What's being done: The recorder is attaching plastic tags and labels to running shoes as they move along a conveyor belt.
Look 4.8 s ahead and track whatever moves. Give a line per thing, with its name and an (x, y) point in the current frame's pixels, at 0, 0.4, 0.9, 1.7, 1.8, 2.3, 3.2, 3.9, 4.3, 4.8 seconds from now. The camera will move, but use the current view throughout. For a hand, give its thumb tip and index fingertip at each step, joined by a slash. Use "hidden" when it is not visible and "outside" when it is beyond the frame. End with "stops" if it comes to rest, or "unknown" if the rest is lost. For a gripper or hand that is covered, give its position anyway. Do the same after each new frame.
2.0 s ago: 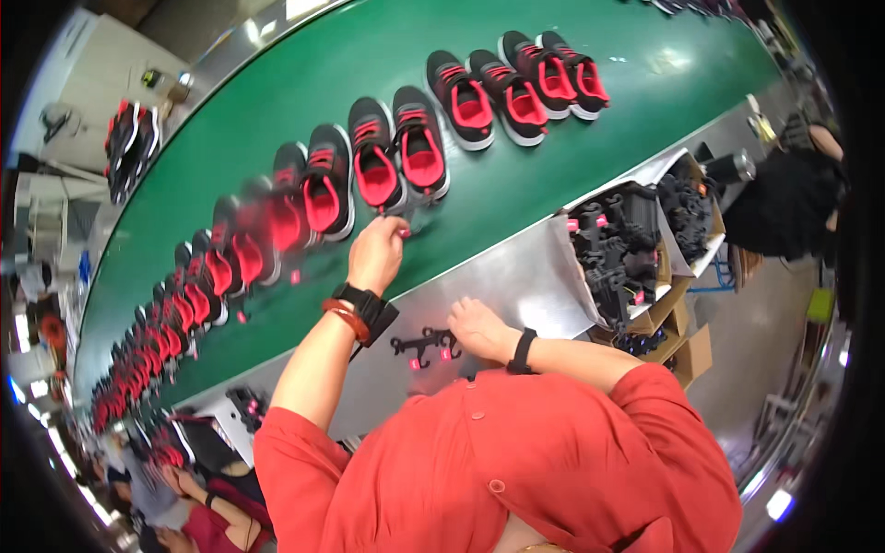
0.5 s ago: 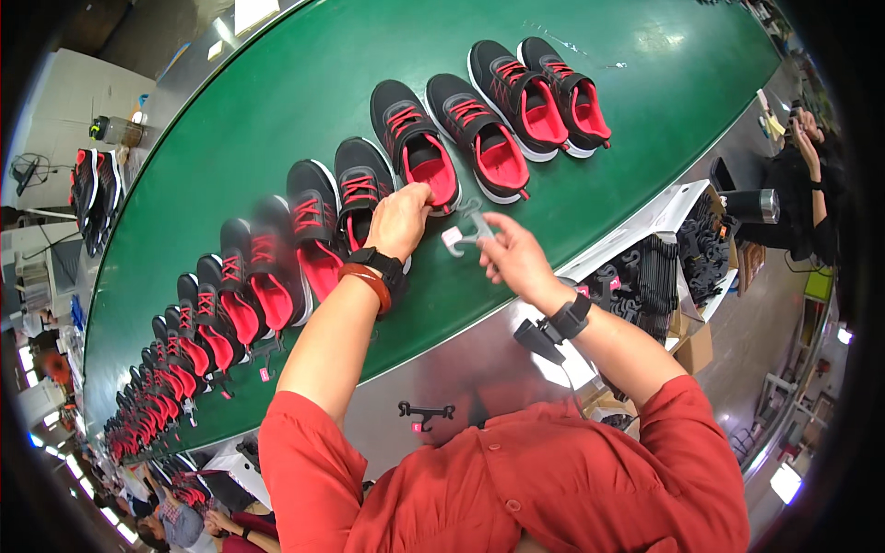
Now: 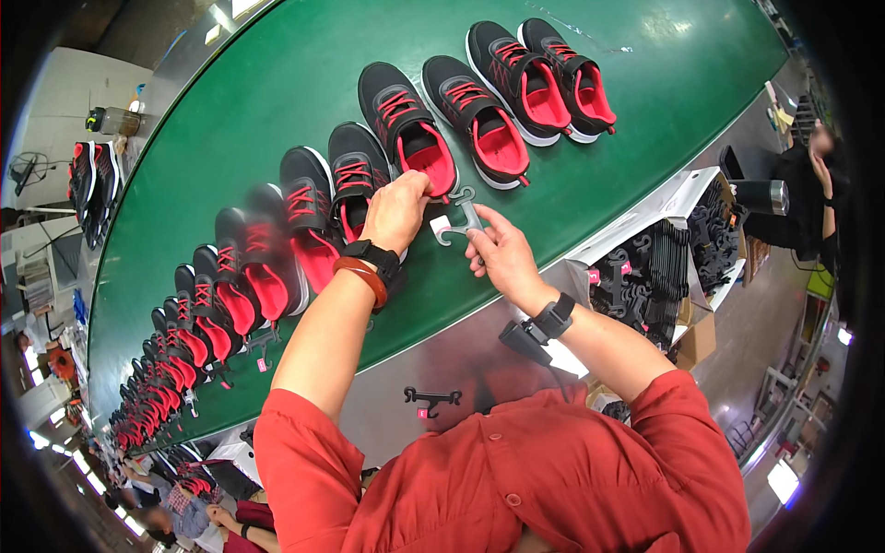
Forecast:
black and red running shoe: (408, 131) (411, 133) (413, 141) (407, 137) (405, 145) (385, 170) stops
black and red running shoe: (474, 122) (474, 122) (482, 124) (466, 116) (457, 131) (436, 155) stops
black and red running shoe: (516, 83) (516, 83) (516, 83) (516, 83) (516, 83) (516, 83) (502, 96) (494, 99) (488, 107) (485, 108)
black and red running shoe: (567, 80) (567, 80) (567, 80) (567, 80) (567, 80) (567, 80) (567, 80) (567, 80) (550, 95) (552, 92)
black plastic hanger with pink label: (459, 221) (443, 218) (459, 205) (450, 210) (461, 223) (424, 252) stops
black plastic hanger with pink label: (431, 401) (431, 401) (431, 401) (431, 401) (431, 401) (449, 383) (546, 175) (540, 186) (546, 166) (541, 167)
left hand: (425, 198)/(426, 187) (419, 191)/(423, 175) (429, 215)/(448, 197) (430, 220)/(447, 200) (433, 236)/(457, 201) (368, 274)/(376, 242) (502, 166)/(511, 137) (531, 180)/(555, 154) (513, 179)/(526, 161) (509, 179)/(517, 169)
right hand: (471, 232)/(470, 209) (456, 216)/(454, 217) (528, 177)/(517, 165) (488, 180)/(480, 175) (491, 187)/(472, 175) (465, 375)/(461, 366) (555, 185)/(553, 167) (548, 170)/(540, 181) (579, 159)/(574, 145) (566, 165)/(571, 149)

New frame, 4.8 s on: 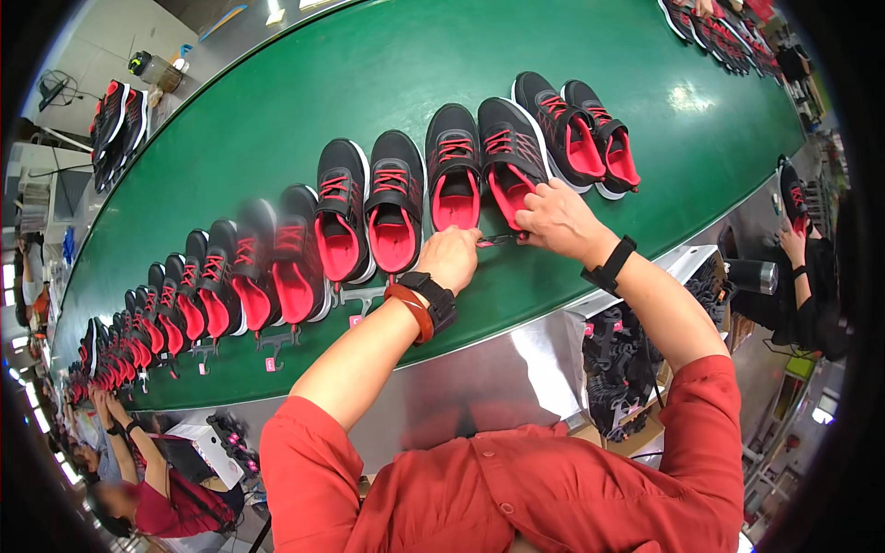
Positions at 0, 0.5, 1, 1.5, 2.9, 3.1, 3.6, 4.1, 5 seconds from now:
black and red running shoe: (454, 169) (450, 177) (450, 182) (429, 205) stops
black and red running shoe: (514, 163) (510, 163) (501, 173) (491, 211) stops
black plastic hanger with pink label: (495, 241) (484, 250) (488, 266) (449, 281) stops
bundle of black plastic hangers: hidden hidden hidden hidden (524, 395) (473, 418) (472, 411) (443, 384) (427, 374)
left hand: (462, 247)/(475, 238) (453, 253)/(462, 244) (458, 274)/(476, 254) (416, 355)/(428, 322) (509, 408)/(508, 360) (485, 431)/(493, 389) (450, 432)/(450, 370) (432, 399)/(437, 360) (409, 371)/(433, 356)
right hand: (526, 241)/(533, 225) (511, 238)/(509, 229) (514, 236)/(503, 223) (468, 363)/(464, 341) (537, 411)/(538, 382) (489, 427)/(480, 409) (488, 434)/(520, 367) (465, 394)/(460, 365) (428, 422)/(438, 371)

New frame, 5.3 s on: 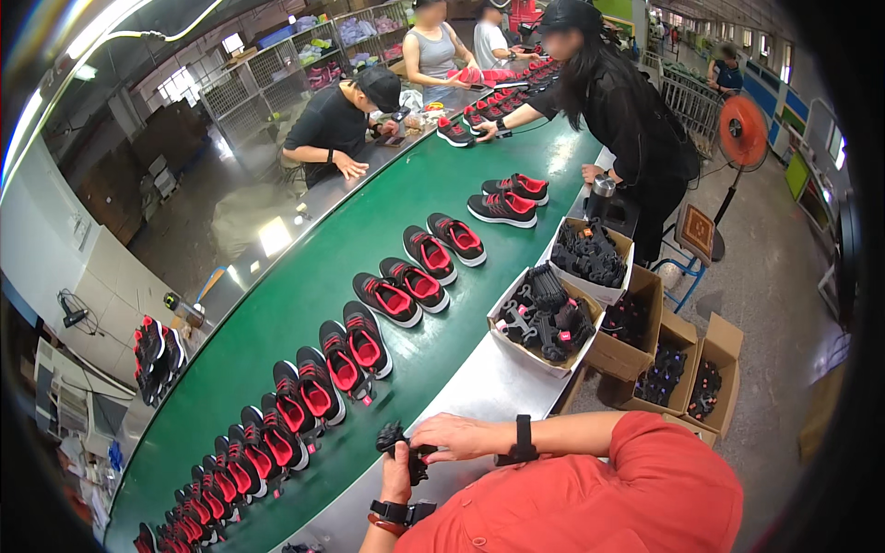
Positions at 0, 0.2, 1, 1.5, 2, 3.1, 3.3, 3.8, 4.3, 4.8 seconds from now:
bundle of black plastic hangers: (404, 451) (419, 458) (441, 468) (443, 467) (417, 461) (408, 453) (413, 461) (436, 464) (457, 448) (473, 432)
yellow rubber band: hidden hidden hidden hidden (440, 475) (423, 459) (420, 456) (463, 464) (483, 453) (487, 444)
left hand: (399, 440)/(411, 439) (408, 444)/(428, 446) (452, 480)/(456, 464) (456, 478)/(456, 462) (401, 472)/(425, 442) (379, 447)/(407, 427) (387, 459)/(410, 432) (435, 464)/(434, 439) (460, 442)/(446, 429) (473, 442)/(454, 425)
right hand: (431, 468)/(413, 443) (436, 464)/(434, 458) (447, 469)/(452, 464) (446, 459)/(438, 461) (438, 443)/(432, 439) (444, 403)/(438, 402) (431, 442)/(417, 437) (473, 453)/(462, 449) (470, 446)/(451, 434) (477, 435)/(466, 425)

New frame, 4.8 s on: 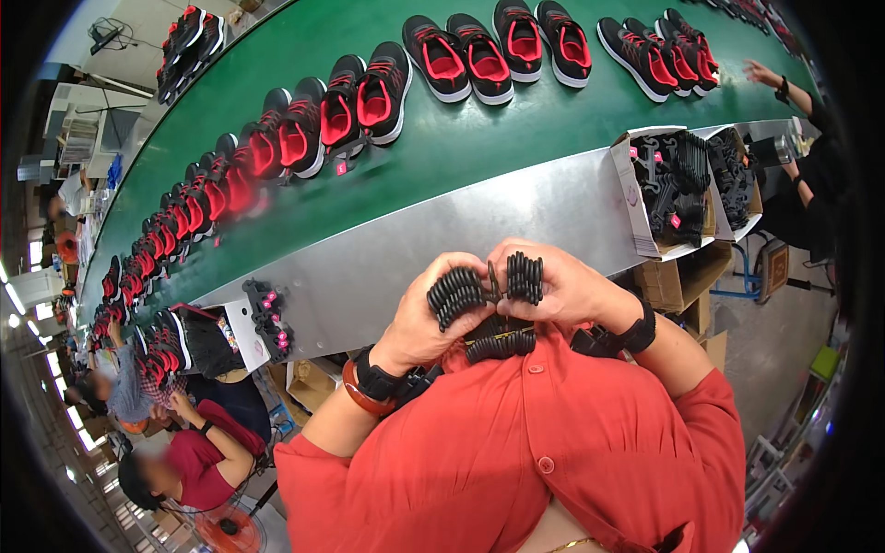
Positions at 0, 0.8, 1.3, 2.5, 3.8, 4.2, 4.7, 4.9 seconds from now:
bundle of black plastic hangers: (498, 301) (539, 256) (534, 263) (518, 251) (568, 206) (549, 210) (566, 221) (573, 221)
small stack of black plastic hangers: hidden (489, 289) (479, 265) (450, 231) (505, 216) stops
yellow rubber band: (503, 333) (509, 311) (507, 296) (500, 269) hidden hidden (553, 226) (558, 233)
left hand: (489, 315)/(480, 274) (500, 291)/(490, 252) (472, 262)/(457, 224) (439, 209)/(425, 195) (544, 227)/(549, 221) (527, 227)/(531, 221) (547, 225)/(550, 226) (550, 228)/(555, 230)
right hand: (500, 309)/(496, 285) (515, 270)/(520, 248) (515, 278)/(513, 252) (509, 269)/(504, 242) (557, 188)/(552, 188) (534, 191)/(527, 198) (548, 204)/(539, 210) (556, 203)/(549, 211)

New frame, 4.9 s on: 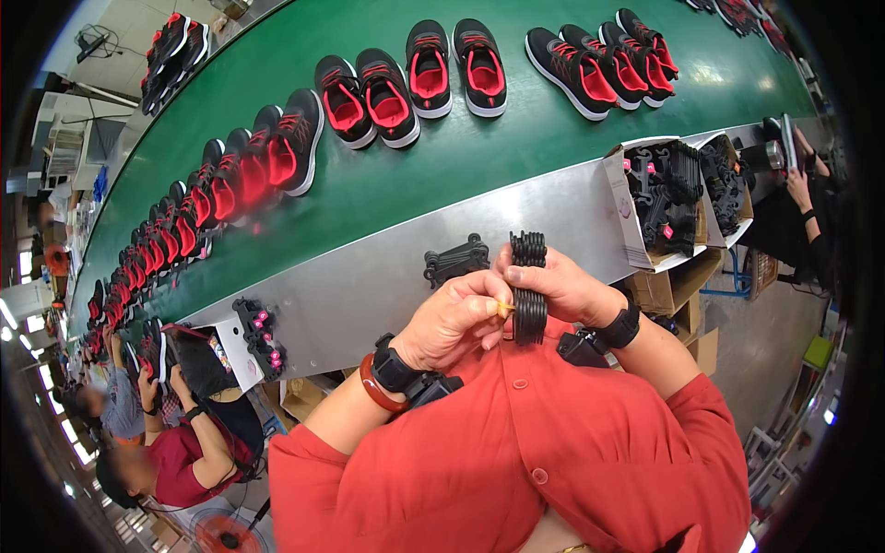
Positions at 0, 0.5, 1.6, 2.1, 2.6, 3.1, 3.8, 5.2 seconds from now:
bundle of black plastic hangers: (528, 286) (530, 285) (563, 259) (660, 331) (688, 371) (676, 299) (509, 276) (481, 211)
yellow rubber band: (503, 308) (524, 301) (525, 315) (590, 328) hidden hidden hidden hidden
left hand: (495, 303)/(499, 306) (506, 283)/(492, 300) (522, 320)/(521, 315) (594, 322)/(589, 329) (643, 291)/(633, 285) (673, 341)/(662, 279) (523, 334)/(493, 241) (317, 179)/(307, 140)
right hand: (506, 267)/(500, 274) (510, 280)/(508, 272) (572, 230)/(555, 236) (670, 313)/(660, 314) (689, 357)/(681, 357) (682, 279)/(661, 271) (497, 251)/(480, 259) (475, 236)/(470, 224)

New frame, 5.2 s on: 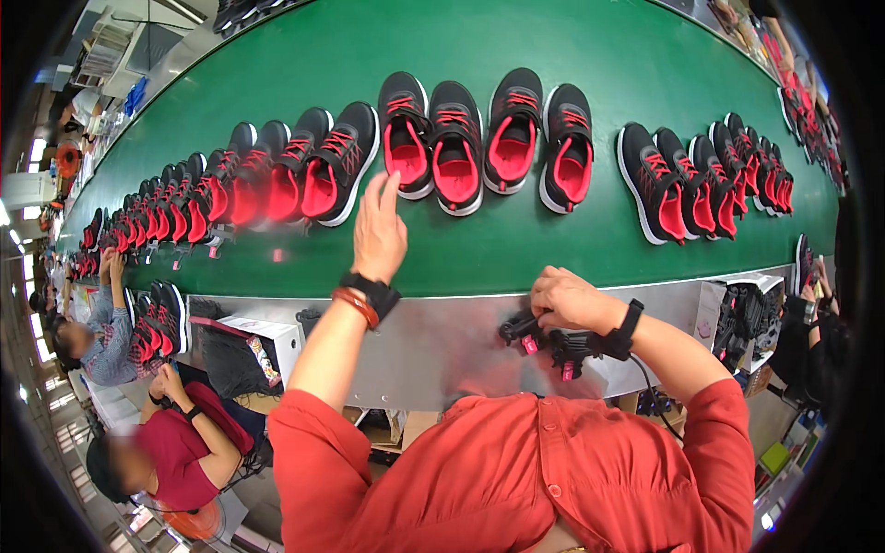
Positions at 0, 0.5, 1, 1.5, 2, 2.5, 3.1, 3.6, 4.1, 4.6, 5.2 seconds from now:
black and red running shoe: (405, 134) (405, 136) (403, 138) (398, 129) (378, 139) (389, 139) (386, 143) (388, 144) (370, 142) (379, 139) (379, 139)
black and red running shoe: (455, 147) (455, 147) (455, 147) (455, 147) (432, 143) (447, 122) (448, 125) (453, 122) (419, 138) (429, 134) (429, 134)
black plastic hanger with pink label: hidden (424, 218) (401, 219) (398, 215) (397, 205) (396, 195) (400, 192) (396, 208) (392, 225) (408, 214) (408, 214)
left hand: (393, 218)/(395, 174) (396, 201)/(401, 188) (394, 201)/(398, 187) (399, 218)/(418, 191) (355, 205)/(378, 197) (376, 204)/(392, 196) (378, 205)/(395, 197) (381, 204)/(399, 199) (356, 233)/(389, 201) (479, 205)/(500, 162) (490, 205)/(507, 169)
right hand: (546, 326)/(545, 314) (446, 233)/(444, 207) (419, 234)/(427, 215) (411, 202)/(411, 216) (427, 211)/(436, 196) (439, 197)/(441, 183) (440, 193)/(443, 181) (436, 183)/(443, 180) (450, 202)/(442, 191) (606, 303)/(602, 291) (589, 300)/(593, 294)

